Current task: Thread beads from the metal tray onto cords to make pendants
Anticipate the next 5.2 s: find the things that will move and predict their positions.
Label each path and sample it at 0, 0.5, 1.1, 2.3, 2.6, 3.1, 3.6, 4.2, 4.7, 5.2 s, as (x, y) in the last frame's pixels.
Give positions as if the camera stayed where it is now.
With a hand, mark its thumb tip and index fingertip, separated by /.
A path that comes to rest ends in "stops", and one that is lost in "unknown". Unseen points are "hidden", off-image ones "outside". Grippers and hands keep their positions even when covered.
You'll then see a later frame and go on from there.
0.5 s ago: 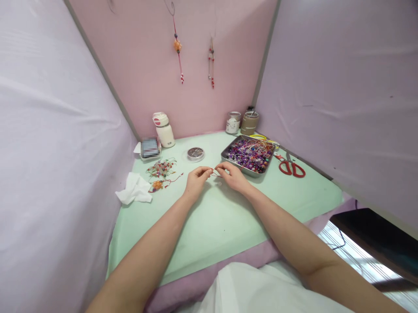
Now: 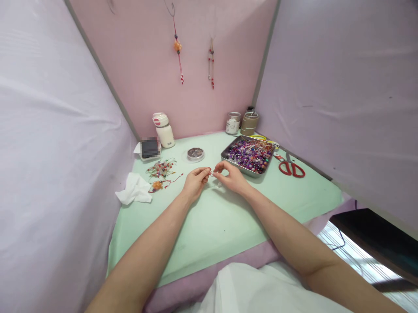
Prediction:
thin cord with red beads: (212, 174) (209, 170) (206, 174) (201, 172) (204, 172) (208, 172) (211, 175) (213, 174) (215, 177) (220, 180)
left hand: (210, 169)/(210, 169) (206, 168)/(206, 168) (205, 169)/(205, 170) (201, 166)/(201, 167) (203, 167)/(203, 167) (207, 170)/(208, 169) (211, 172)/(213, 173) (212, 172)/(214, 172) (215, 174)/(216, 174) (218, 181)/(219, 182)
right hand: (215, 173)/(216, 171) (239, 160)/(236, 156) (215, 172)/(204, 174) (200, 178)/(206, 190) (203, 176)/(208, 188) (204, 172)/(208, 183) (208, 170)/(212, 176) (213, 167)/(214, 171) (215, 161)/(215, 163) (246, 133)/(247, 134)

